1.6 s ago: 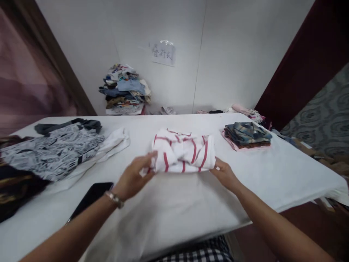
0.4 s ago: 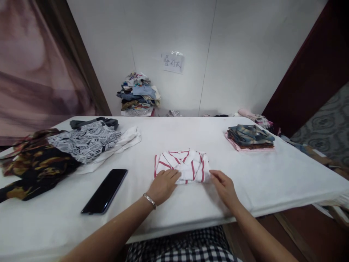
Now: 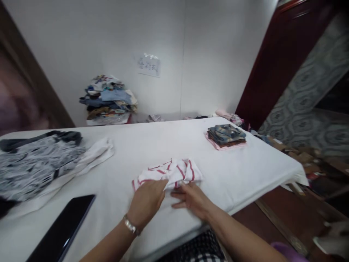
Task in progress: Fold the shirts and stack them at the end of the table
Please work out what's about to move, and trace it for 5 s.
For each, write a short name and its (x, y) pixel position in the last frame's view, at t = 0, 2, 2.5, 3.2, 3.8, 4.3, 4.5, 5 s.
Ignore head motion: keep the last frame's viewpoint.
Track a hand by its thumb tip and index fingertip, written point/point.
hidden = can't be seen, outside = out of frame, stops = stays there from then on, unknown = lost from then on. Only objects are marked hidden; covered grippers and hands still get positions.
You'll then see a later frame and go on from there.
white shirt with red stripes: (168, 175) (228, 127) hidden hidden hidden (230, 132) stops
newspaper print shirt: (35, 166) (35, 166) (35, 166) (29, 168) (35, 154) (145, 161) (154, 160) (156, 165)
right hand: (181, 185)/(177, 186) (231, 129)/(232, 124) unknown

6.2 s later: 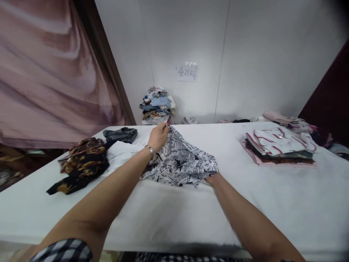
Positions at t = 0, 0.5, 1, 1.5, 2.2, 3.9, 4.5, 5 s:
newspaper print shirt: (179, 161) (167, 174) (162, 171) (164, 130) (170, 188) (209, 164) (200, 168) (191, 172)
left hand: (168, 127)/(169, 127) (162, 143)/(163, 142) (150, 183)/(153, 185) (103, 83)/(114, 85) (135, 169)/(134, 168) unknown
right hand: (203, 157)/(200, 156) (197, 165)/(194, 160) (192, 175)/(185, 173) (201, 100)/(202, 105) (231, 169)/(228, 159) (256, 162)/(254, 158) (245, 178)/(256, 168) (245, 190)/(245, 178)

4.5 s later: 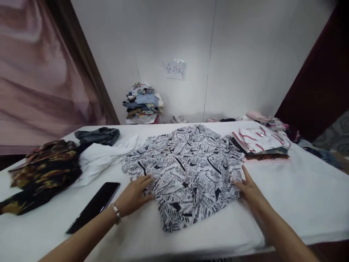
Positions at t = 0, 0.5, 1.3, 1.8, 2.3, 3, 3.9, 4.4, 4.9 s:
newspaper print shirt: (188, 171) (182, 171) (180, 168) (182, 151) (184, 147) (189, 159) (193, 163) (184, 147) (182, 149)
left hand: (154, 194)/(154, 179) (135, 180)/(141, 175) (173, 174)/(178, 171) (226, 144)/(224, 136) (232, 154)/(233, 151) (220, 134)/(219, 135) (222, 137)/(223, 134) unknown
right hand: (233, 178)/(243, 166) (233, 190)/(233, 178) (235, 158)/(236, 161) (229, 160)/(226, 157) (228, 163)/(221, 155) (236, 155)/(235, 155) (244, 156)/(245, 153) (243, 157)/(242, 154) (241, 159)/(239, 155)

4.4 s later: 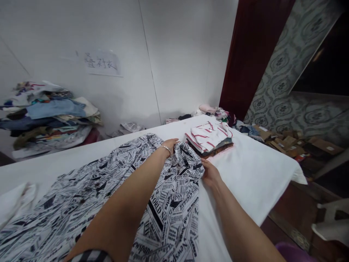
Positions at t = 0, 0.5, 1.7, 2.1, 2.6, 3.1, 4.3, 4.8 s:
newspaper print shirt: (125, 178) (126, 180) (130, 213) (117, 228) (104, 237) outside (94, 247) (81, 245)
right hand: (199, 163)/(199, 159) (199, 164)/(196, 160) (194, 169)/(190, 166) (178, 200)/(176, 192) outside outside outside outside

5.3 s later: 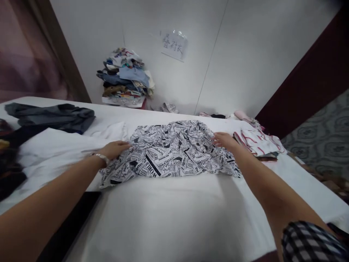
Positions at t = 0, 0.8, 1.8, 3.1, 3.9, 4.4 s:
newspaper print shirt: (172, 151) (182, 156) (183, 172) (186, 169) (174, 164) (189, 170)
left hand: (132, 144)/(130, 145) (123, 166)/(127, 151) (116, 203)/(117, 185) (198, 128)/(198, 129) (213, 155)/(209, 158) (138, 148)/(138, 149)
right hand: (214, 133)/(213, 134) (242, 172)/(243, 175) (248, 185)/(244, 179) (221, 183)/(216, 175) (222, 182)/(216, 175) (226, 178)/(228, 162)

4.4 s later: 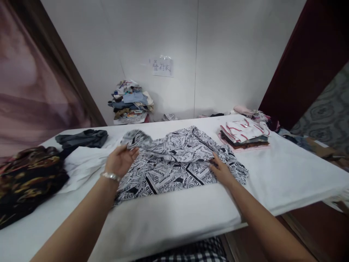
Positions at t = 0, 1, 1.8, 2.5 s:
newspaper print shirt: (177, 162) (172, 165) (168, 167) (174, 171)
left hand: (130, 147)/(130, 148) (123, 181)/(123, 176) (144, 161)/(144, 157) (148, 142)/(148, 144)
right hand: (211, 165)/(212, 152) (217, 175)/(216, 178) (204, 143)/(202, 143) (193, 130)/(192, 131)

